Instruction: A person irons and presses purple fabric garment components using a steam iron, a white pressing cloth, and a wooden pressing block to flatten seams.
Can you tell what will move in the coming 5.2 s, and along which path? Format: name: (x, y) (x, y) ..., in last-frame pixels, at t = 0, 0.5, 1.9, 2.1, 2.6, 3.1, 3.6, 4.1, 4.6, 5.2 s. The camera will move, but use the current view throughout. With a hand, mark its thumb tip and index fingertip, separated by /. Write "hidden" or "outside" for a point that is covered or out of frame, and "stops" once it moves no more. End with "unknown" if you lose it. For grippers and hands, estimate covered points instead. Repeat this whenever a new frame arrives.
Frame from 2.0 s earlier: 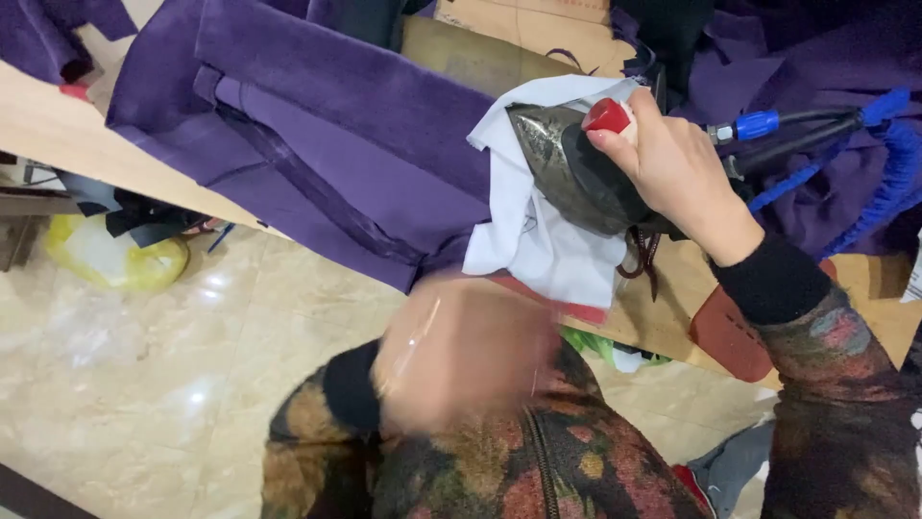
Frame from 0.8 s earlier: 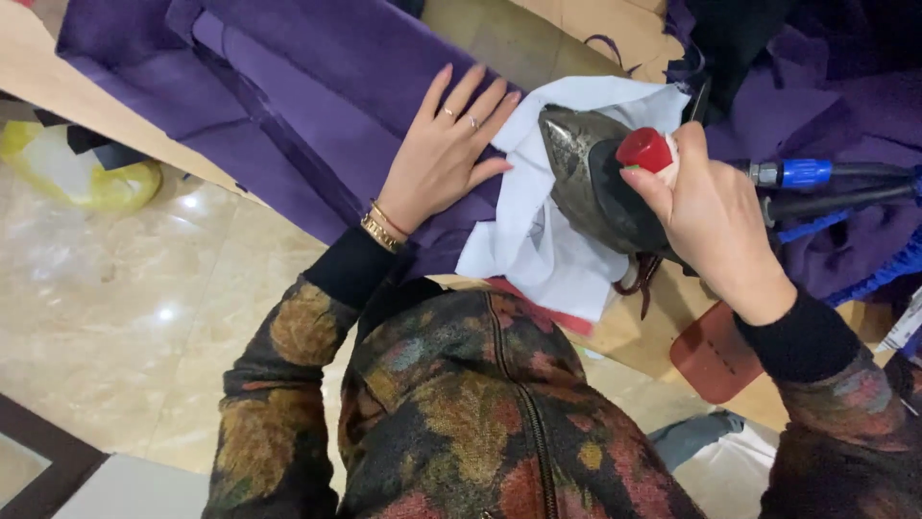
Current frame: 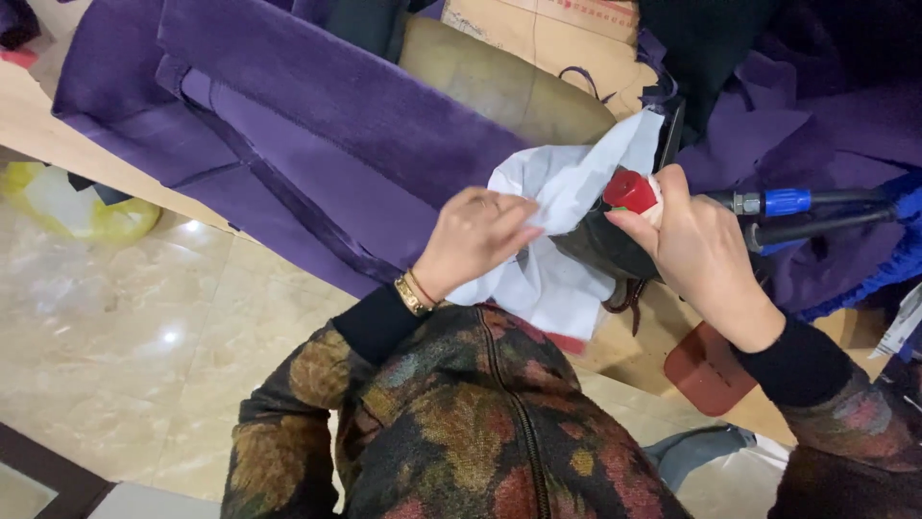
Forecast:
steam iron with red handle: (619, 231) (638, 234) (553, 174) (521, 160) (533, 186) (509, 173) (608, 231) (700, 358) (753, 394) (752, 401)
white pressing cloth: (555, 223) (535, 228) (535, 228) (535, 228) (535, 228) (535, 228) (535, 228) (535, 228) (535, 228) (564, 229)
purple garment with dark lining: (295, 137) (297, 136) (280, 154) (272, 157) (260, 162) (264, 157) (277, 144) (283, 139) (309, 138) (291, 165)
left hand: (539, 223)/(522, 215) (520, 211)/(518, 142) (405, 115)/(384, 68) (386, 111)/(371, 65) (361, 118)/(347, 65) (364, 119)/(346, 65) (367, 116)/(350, 63) (364, 98)/(354, 63) (443, 90)/(426, 59) (493, 104)/(491, 99)
right hand: (614, 221)/(663, 192) (639, 220)/(684, 201) (535, 159)/(592, 117) (494, 137)/(554, 78) (541, 162)/(593, 126) (494, 111)/(553, 71) (589, 182)/(640, 154) (702, 318)/(701, 321) (772, 386)/(765, 374) (783, 366)/(779, 358)

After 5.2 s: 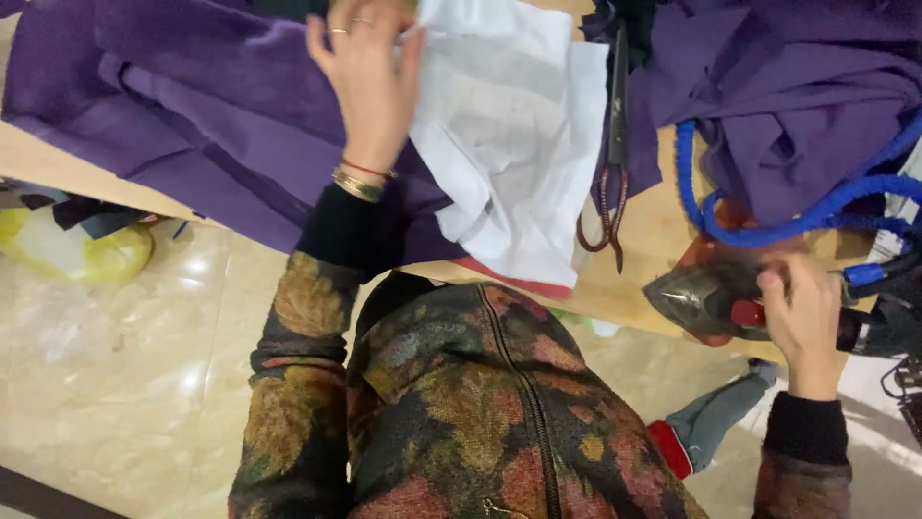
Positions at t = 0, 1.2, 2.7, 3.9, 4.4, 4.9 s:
steam iron with red handle: (738, 303) (756, 309) stops
white pressing cloth: (497, 130) outside stops
purple garment with dark lining: (230, 123) (279, 122) (308, 167) (369, 170) (263, 152) (260, 141)
olive rounded pressing ham: outside outside outside (437, 50) outside outside
left hand: (422, 36)/(417, 30) (472, 205)/(484, 141) (314, 137)/(284, 102) (301, 124)/(279, 115) (164, 123)/(130, 122) (209, 149)/(211, 126)
right hand: (767, 268)/(764, 263) (483, 161)/(488, 89) (577, 236)/(575, 231) (552, 74)/(564, 50) outside (569, 98)/(568, 73)

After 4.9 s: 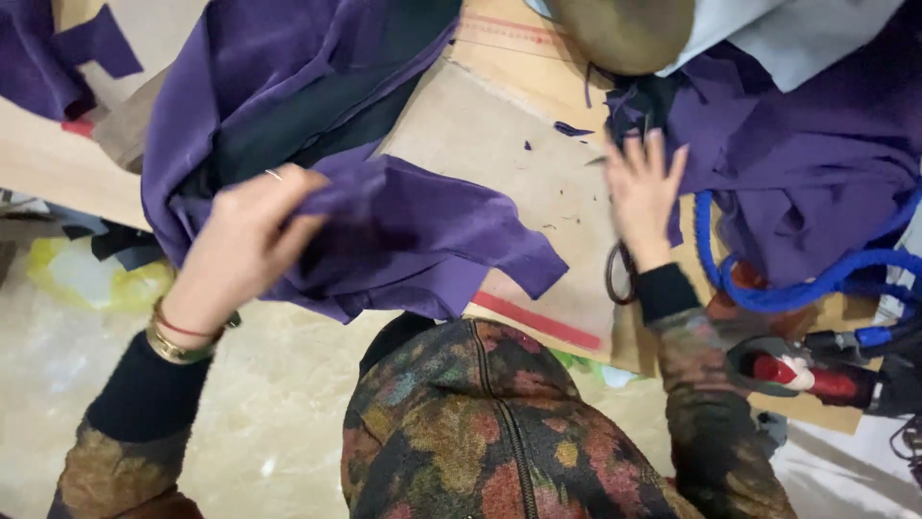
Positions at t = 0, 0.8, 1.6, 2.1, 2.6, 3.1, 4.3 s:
purple garment with dark lining: (346, 202) (362, 225) (430, 234) (406, 205) (411, 197) (417, 199) (423, 197)
left hand: (323, 213)/(327, 194) (342, 173)/(342, 159) (471, 138)/(472, 101) (514, 239)/(531, 195) (521, 233)/(537, 188) (523, 224)/(542, 186) (512, 259)/(535, 187)
right hand: (601, 171)/(600, 149) (501, 305)/(513, 300) (588, 251)/(607, 226) (488, 253)/(519, 210) (496, 251)/(525, 207) (527, 312)/(557, 269) (611, 347)/(631, 326)

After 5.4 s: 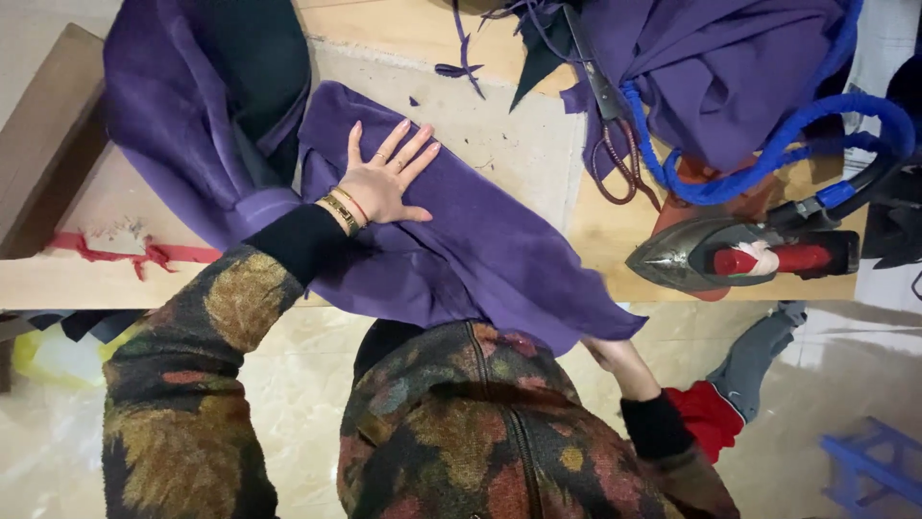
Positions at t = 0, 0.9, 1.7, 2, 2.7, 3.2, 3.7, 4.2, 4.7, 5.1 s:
purple garment with dark lining: (375, 245) (374, 235) (321, 203) (317, 203) (304, 207) (307, 199) (308, 202) (321, 195) (331, 200) (332, 200)
left hand: (434, 213)/(437, 147) (414, 219)/(434, 155) (434, 207)/(421, 141) (434, 183)/(407, 120) (422, 171)/(388, 100) (420, 186)/(406, 121) (423, 197)/(422, 138) (444, 225)/(442, 154) (457, 227)/(449, 160) (459, 233)/(457, 164)
right hand: (590, 347)/(573, 319) (538, 224)/(569, 221) (422, 223)/(427, 160) (422, 224)/(428, 159) (422, 221)/(426, 160) (423, 221)/(426, 159) (424, 228)/(424, 167) (464, 248)/(457, 196) (489, 270)/(471, 225) (485, 244)/(483, 203)

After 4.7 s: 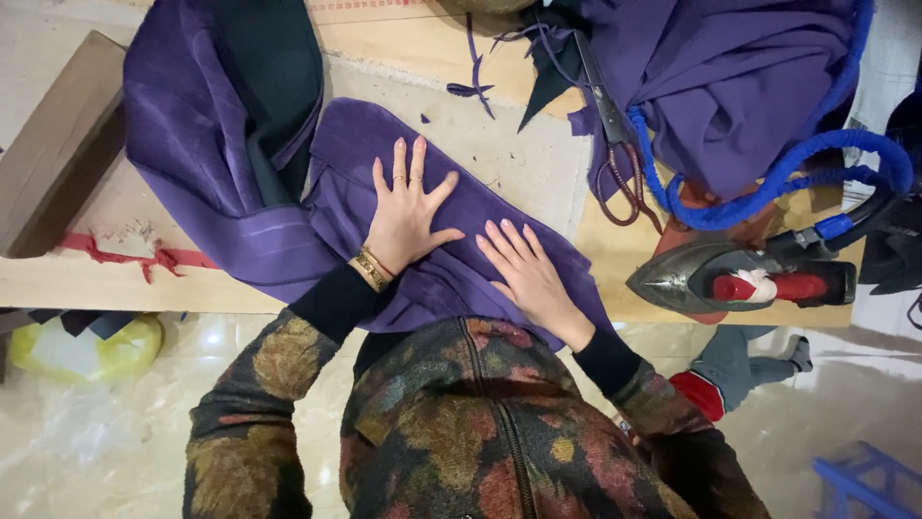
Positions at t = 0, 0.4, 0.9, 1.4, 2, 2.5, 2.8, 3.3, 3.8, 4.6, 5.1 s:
steam iron with red handle: (728, 281) (728, 281) (728, 281) (728, 281) (728, 281) (728, 281) (728, 281) (660, 272) (528, 220) (504, 207) (495, 199)
white pressing cloth: outside outside outside outside (573, 67) (375, 87) stops
purple garment with dark lining: (339, 209) (339, 209) (332, 212) (339, 204) (336, 209) (337, 208) (336, 206) (335, 212) (320, 218) (306, 223) (297, 221)
left hand: (462, 240)/(456, 173) (463, 245)/(464, 178) (456, 239)/(447, 168) (460, 264)/(469, 189) (460, 259)/(473, 183) (454, 261)/(463, 185) (458, 259)/(459, 187) (455, 261)/(457, 189) (447, 216)/(414, 141) (421, 181)/(397, 124) (406, 165)/(373, 117)
right hand: (491, 282)/(476, 238) (489, 257)/(489, 216) (464, 265)/(465, 204) (541, 113)/(536, 82) (631, 85)/(652, 88) (603, 279)/(605, 242) (723, 292)/(748, 265) (671, 237)/(683, 215) (513, 203)/(554, 189) (490, 206)/(533, 180) (477, 195)/(523, 176)

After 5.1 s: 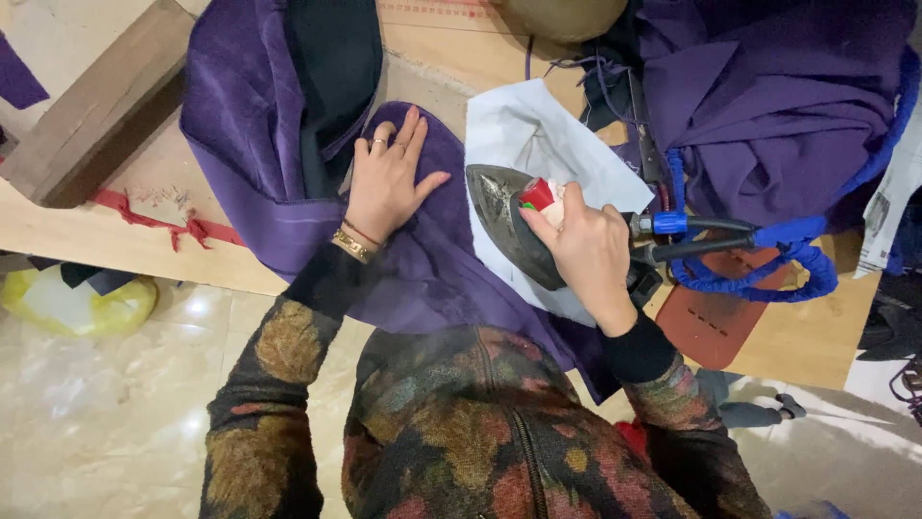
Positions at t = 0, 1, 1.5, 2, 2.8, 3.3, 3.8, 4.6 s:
steam iron with red handle: (545, 226) (541, 228) (535, 215) (517, 194) (516, 194) (511, 183) (480, 154) (477, 156)
left hand: (449, 175)/(423, 123) (450, 193)/(446, 136) (445, 173)/(438, 129) (444, 172)/(422, 120) (438, 155)/(413, 118) (403, 145)/(404, 110) (386, 152)/(397, 115) (161, 109)/(63, 93)
right hand: (520, 217)/(566, 206) (520, 220)/(569, 205) (514, 202)/(561, 191) (496, 169)/(543, 173) (496, 169)/(542, 170) (494, 156)/(534, 158) (460, 123)/(500, 119) (451, 122)/(498, 111)

